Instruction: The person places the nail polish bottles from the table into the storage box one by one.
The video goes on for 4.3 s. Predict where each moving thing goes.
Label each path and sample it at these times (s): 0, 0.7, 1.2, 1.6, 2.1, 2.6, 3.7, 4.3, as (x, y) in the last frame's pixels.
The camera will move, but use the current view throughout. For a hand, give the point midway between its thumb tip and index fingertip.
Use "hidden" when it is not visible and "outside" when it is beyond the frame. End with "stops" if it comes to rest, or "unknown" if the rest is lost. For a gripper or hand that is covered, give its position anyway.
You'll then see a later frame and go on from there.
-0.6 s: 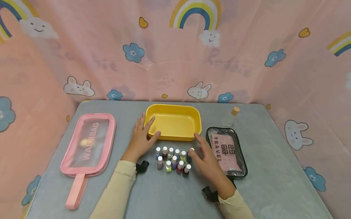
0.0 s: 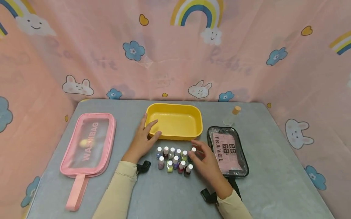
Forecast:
dark gray nail polish bottle: (192, 154) (192, 154) (195, 150) (201, 125) (194, 127) stops
right hand: (195, 146) (194, 151) (196, 147) (204, 122) (197, 125) (196, 127) (199, 150) (192, 168)

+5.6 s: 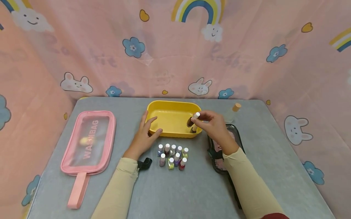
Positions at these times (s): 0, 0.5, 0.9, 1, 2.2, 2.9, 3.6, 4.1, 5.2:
dark brown nail polish bottle: (193, 120) (191, 125) stops
pale yellow nail polish bottle: (185, 153) (185, 153) (185, 153) (185, 153) (185, 153) (186, 153) (190, 140) (186, 125) (185, 128)
right hand: (196, 120) (195, 126) (194, 128) (195, 128) (188, 148) (188, 151) (195, 136) (191, 121) (189, 125)

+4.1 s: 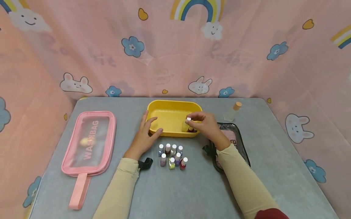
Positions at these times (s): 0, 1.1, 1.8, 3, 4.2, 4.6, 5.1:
red nail polish bottle: (183, 164) (183, 164) (183, 164) (184, 164) (182, 122) (181, 125) (181, 125)
right hand: (191, 120) (189, 125) (192, 150) (187, 162) (186, 122) (186, 125) (185, 121)

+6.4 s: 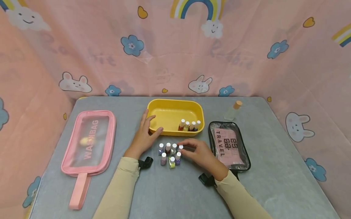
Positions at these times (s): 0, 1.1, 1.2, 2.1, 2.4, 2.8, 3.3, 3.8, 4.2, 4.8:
lavender blue nail polish bottle: (180, 150) (178, 117) (176, 119) (176, 126) stops
purple nail polish bottle: (178, 159) (178, 159) (178, 159) (178, 159) (178, 159) (178, 159) (178, 159) (179, 156) (177, 117) (172, 123)
right hand: (184, 148) (183, 115) (181, 116) (180, 124) (181, 120) (183, 150) (181, 157) (183, 152) (181, 115) (175, 121)

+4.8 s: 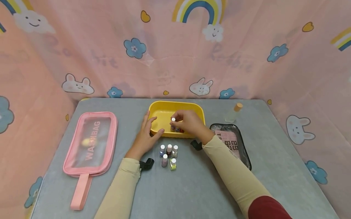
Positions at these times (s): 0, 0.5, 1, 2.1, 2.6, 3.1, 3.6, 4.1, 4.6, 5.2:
silvery nail polish bottle: (175, 151) (175, 151) (175, 151) (175, 151) (177, 138) (168, 120) (168, 126) stops
right hand: (176, 123) (177, 123) (179, 129) (179, 149) (181, 134) (173, 119) (174, 125) (172, 123) (176, 138) (173, 148)

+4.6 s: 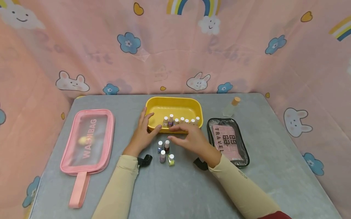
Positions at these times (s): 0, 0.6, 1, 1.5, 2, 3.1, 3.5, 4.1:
dark maroon nail polish bottle: (167, 147) (167, 147) (167, 147) (190, 112) (195, 112) (192, 115) stops
right hand: (173, 134) (170, 144) (170, 144) (194, 111) (199, 110) (198, 110) (199, 115) (176, 155)

